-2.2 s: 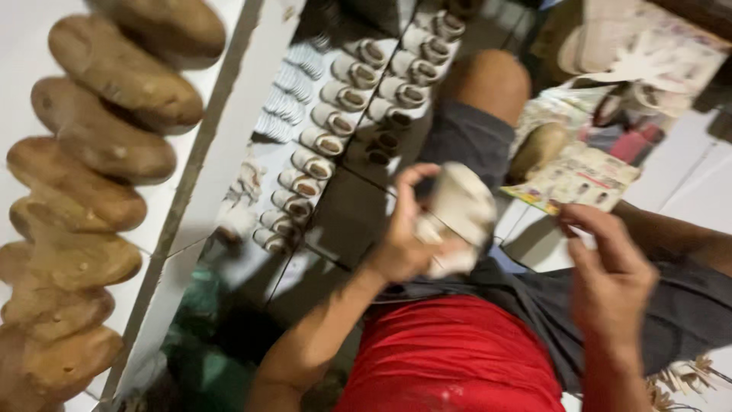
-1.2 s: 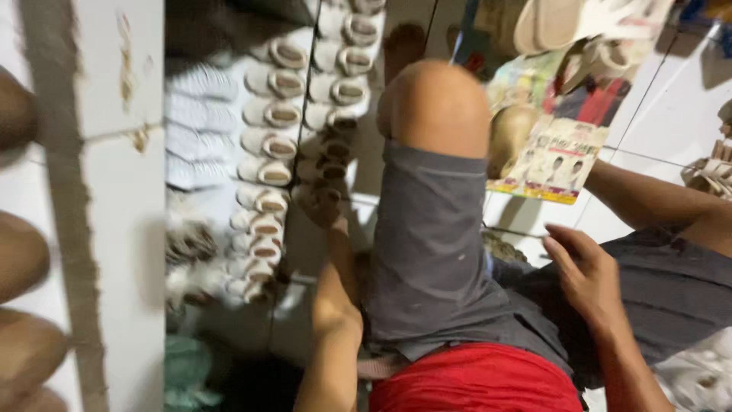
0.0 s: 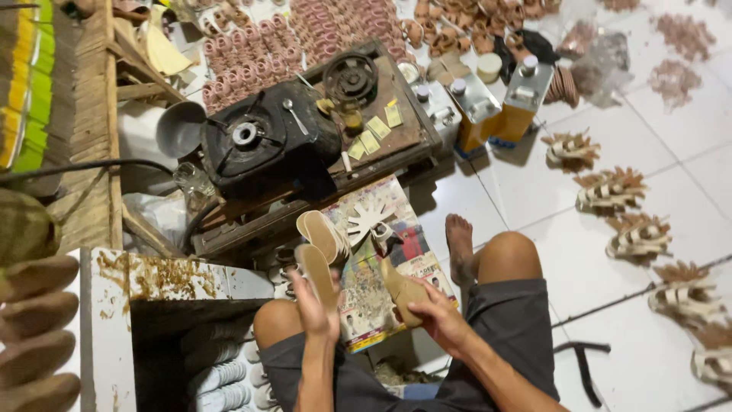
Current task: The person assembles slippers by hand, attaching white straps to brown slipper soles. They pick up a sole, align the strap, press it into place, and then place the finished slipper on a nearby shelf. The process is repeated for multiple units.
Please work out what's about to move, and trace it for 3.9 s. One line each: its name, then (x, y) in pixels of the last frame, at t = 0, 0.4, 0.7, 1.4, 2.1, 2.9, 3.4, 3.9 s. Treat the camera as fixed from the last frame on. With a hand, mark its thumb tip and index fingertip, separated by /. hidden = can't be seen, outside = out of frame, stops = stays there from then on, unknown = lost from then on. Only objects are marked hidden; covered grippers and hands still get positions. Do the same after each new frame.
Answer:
brown wooden shoe last: (404, 293) (367, 281) (380, 280) (373, 290) (325, 321) (369, 309) (398, 366) (416, 402)
tan slipper sole: (317, 275) (356, 278) (368, 270) (363, 279) (325, 314) (355, 296) (383, 334) (414, 375)
white multi-strap slipper upper: (371, 221) (371, 221) (371, 221) (371, 221) (366, 224) (412, 309) (455, 388) outside
left hand: (302, 267)/(320, 254) (388, 303)/(358, 279) (411, 322)/(347, 261) (397, 338)/(343, 264) (321, 336)/(299, 297) (396, 360)/(332, 282) outside/(364, 303) outside/(400, 336)
right hand: (411, 302)/(403, 278) (393, 313)/(386, 276) (410, 311)/(416, 277) (403, 320)/(405, 290) (375, 241)/(380, 239) (399, 337)/(406, 301) (435, 359)/(411, 329) (444, 391)/(384, 364)

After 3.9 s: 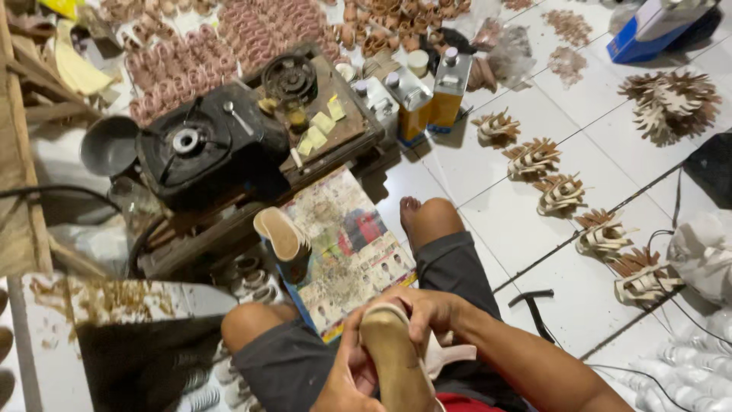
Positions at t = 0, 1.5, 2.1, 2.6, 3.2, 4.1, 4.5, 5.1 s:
brown wooden shoe last: (395, 357) (380, 243) (364, 248) (359, 252) (370, 271) (368, 315) (347, 300) (339, 296)
tan slipper sole: (389, 334) (367, 223) (349, 232) (347, 240) (355, 257) hidden hidden hidden
white multi-strap slipper upper: (444, 357) hidden (402, 235) hidden hidden (349, 285) (328, 278) (309, 259)
left hand: (381, 404)/(372, 306) (413, 306)/(339, 207) (394, 300)/(325, 218) (390, 290)/(323, 230) (412, 313)/(333, 243) (353, 295)/(324, 268) (351, 304)/(348, 287) (343, 294)/(334, 270)
right hand: (417, 337)/(360, 333) (401, 276)/(421, 235) (391, 271)/(399, 240) (385, 276)/(393, 244) (398, 306)/(403, 264) (398, 322)/(400, 311) (368, 294)/(367, 287) (348, 330)/(358, 285)

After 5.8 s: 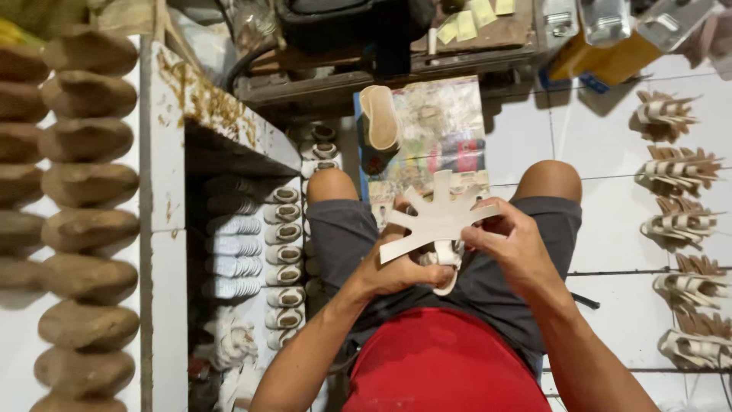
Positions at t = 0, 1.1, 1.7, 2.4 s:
white multi-strap slipper upper: (438, 221) (422, 141) (390, 141) (406, 159)
left hand: (443, 277)/(449, 237) (428, 196)/(444, 181) (449, 189)/(461, 177) (431, 192)/(438, 191)
right hand: (468, 234)/(467, 220) (472, 215)/(506, 189) (432, 196)/(439, 170) (434, 217)/(457, 183)

